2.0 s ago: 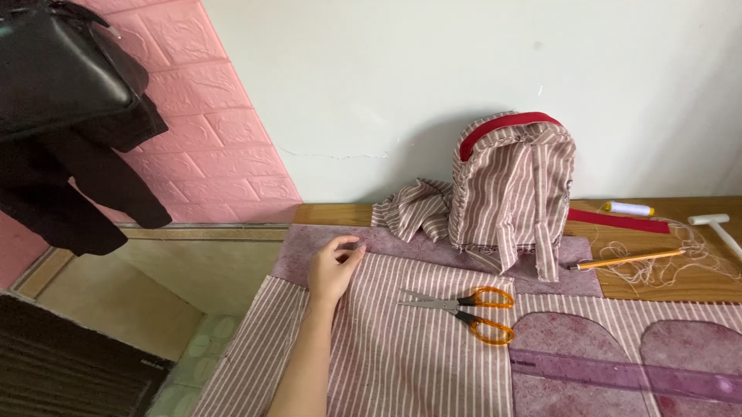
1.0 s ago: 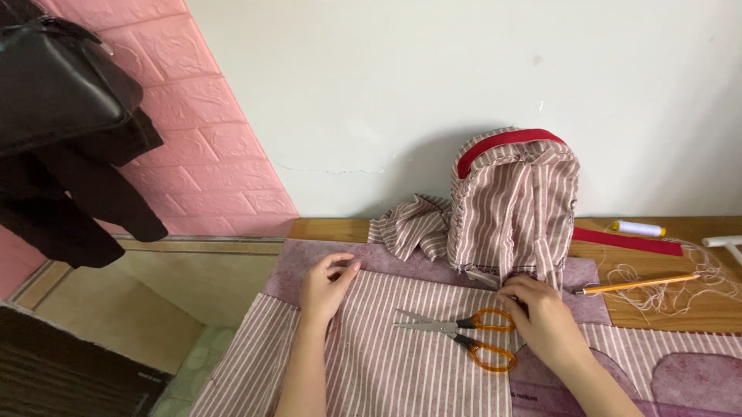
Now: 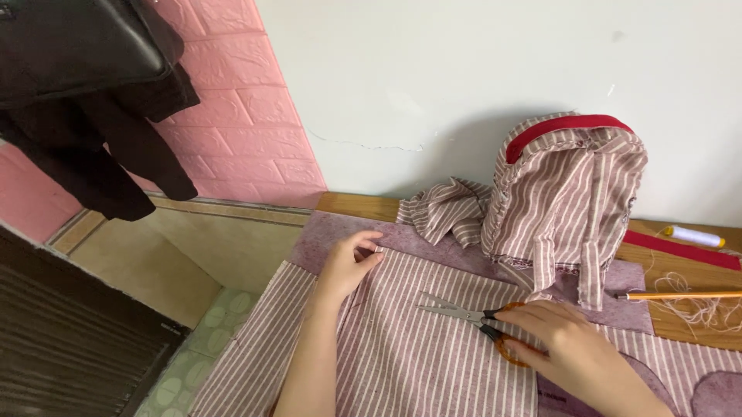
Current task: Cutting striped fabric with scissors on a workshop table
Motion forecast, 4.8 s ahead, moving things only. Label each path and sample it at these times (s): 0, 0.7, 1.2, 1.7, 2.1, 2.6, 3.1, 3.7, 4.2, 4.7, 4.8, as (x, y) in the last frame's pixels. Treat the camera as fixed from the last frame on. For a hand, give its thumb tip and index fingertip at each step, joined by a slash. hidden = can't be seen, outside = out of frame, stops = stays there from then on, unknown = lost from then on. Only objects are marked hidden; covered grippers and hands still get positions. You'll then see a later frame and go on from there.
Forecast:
orange-handled scissors: (486, 321) (483, 320) (481, 319) (481, 318) (483, 320) (483, 316) (495, 290) (399, 336) stops
large striped fabric sheet: (412, 345) (405, 346) (402, 346) (405, 349) (405, 351) (403, 355) (401, 358) (390, 359) stops
left hand: (381, 256)/(383, 236) (363, 311)/(361, 296) (346, 307)/(352, 314) (352, 273)/(349, 276) (338, 297)/(337, 287) (351, 314)/(347, 291) (338, 306)/(340, 294) (351, 310)/(346, 303) (360, 301)/(351, 293) (348, 292)/(349, 289) (353, 292)/(351, 290)
right hand: (509, 347)/(495, 317) (508, 343)/(491, 313) (507, 343)/(492, 315) (506, 342)/(491, 315) (504, 344)/(490, 310) (510, 339)/(487, 305) (505, 317)/(498, 275) (398, 338)/(397, 367) (402, 347)/(395, 332) (401, 358)/(395, 331) (404, 359)/(397, 327)

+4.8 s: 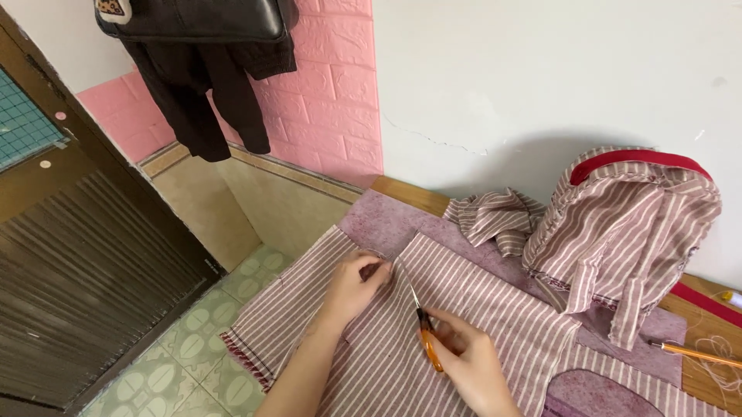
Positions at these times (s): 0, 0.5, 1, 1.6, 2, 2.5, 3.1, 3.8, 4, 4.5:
orange-handled scissors: (422, 317) (422, 319) (413, 330) (411, 331) stops
right hand: (423, 338)/(422, 310) (423, 345)/(428, 307) (413, 353)/(418, 316) (410, 354)/(416, 317) (411, 353)/(415, 319) (411, 353)/(412, 320) stops

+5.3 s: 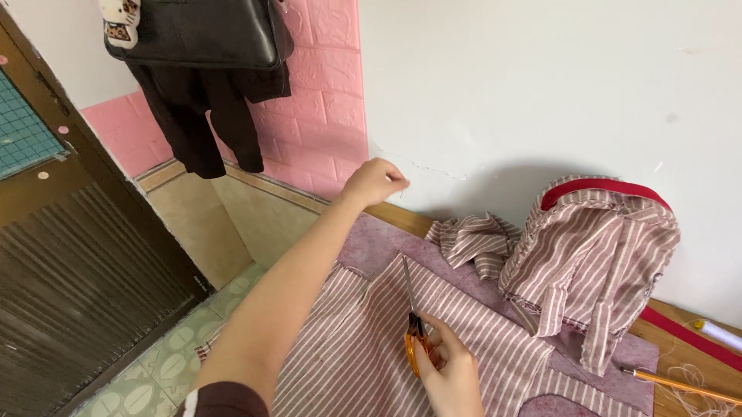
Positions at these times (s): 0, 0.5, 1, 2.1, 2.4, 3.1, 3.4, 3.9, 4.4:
orange-handled scissors: (415, 323) (409, 326) (385, 362) (388, 343) (384, 348) (424, 320) (440, 313) (435, 313) (429, 312)
left hand: (408, 182)/(403, 190) (344, 286)/(347, 274) (340, 331)/(338, 328) (364, 304)/(353, 280) (358, 301)/(354, 266) (242, 194)/(241, 180) (365, 253)/(364, 236) (379, 286)/(382, 285) (364, 248)/(361, 252)
right hand: (418, 344)/(418, 312) (410, 349)/(412, 314) (380, 379)/(387, 356) (397, 368)/(389, 334) (391, 371)/(383, 338) (427, 349)/(429, 314) (441, 332)/(448, 304) (435, 335)/(441, 306) (432, 335)/(436, 305)

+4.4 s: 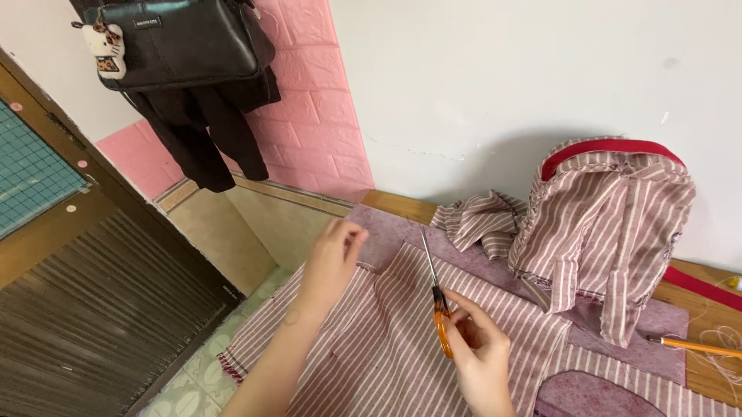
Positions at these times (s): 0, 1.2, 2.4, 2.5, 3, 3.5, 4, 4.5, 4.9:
orange-handled scissors: (438, 298) (434, 299) (413, 328) (414, 328) (418, 320) (418, 320) (419, 328) (424, 336) (438, 346)
left hand: (368, 241)/(366, 246) (377, 273)/(385, 269) (381, 323)/(383, 308) (386, 322)/(389, 304) (384, 316)/(389, 313) (373, 315)/(381, 309) (383, 308)/(384, 306) (374, 305)/(379, 293) (373, 307)/(380, 300)
right hand: (444, 321)/(445, 290) (439, 322)/(439, 292) (411, 347)/(413, 322) (413, 345)/(415, 320) (416, 340)/(421, 311) (414, 338)/(420, 308) (419, 348)/(422, 320) (427, 359)/(430, 318) (447, 373)/(441, 334)

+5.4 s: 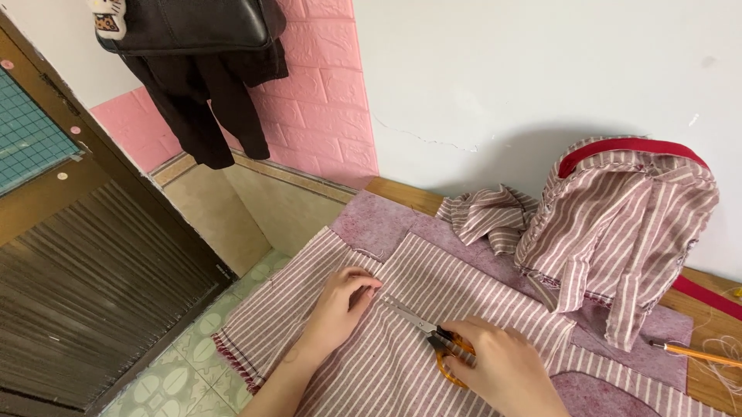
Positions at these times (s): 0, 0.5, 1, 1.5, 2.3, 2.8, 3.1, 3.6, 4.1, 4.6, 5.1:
right hand: (447, 362)/(441, 325) (452, 362)/(443, 325) (454, 362)/(443, 324) (454, 358)/(444, 324) (468, 358)/(450, 321) (466, 358)/(451, 323) stops

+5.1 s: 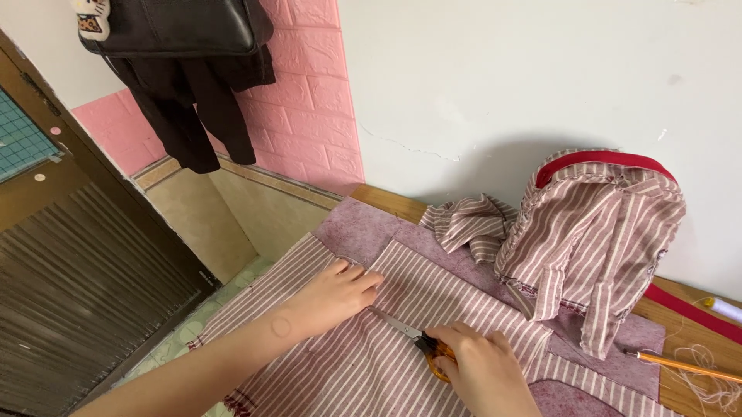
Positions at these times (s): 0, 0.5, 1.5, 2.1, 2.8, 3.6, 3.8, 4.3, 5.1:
left hand: (342, 305)/(372, 297) (344, 304)/(373, 296) (351, 274)/(345, 257) (320, 346)/(311, 346) (319, 345)/(315, 328) (363, 310)/(366, 308) (365, 311)/(365, 315) (348, 311)/(365, 306) (348, 308)/(361, 308)

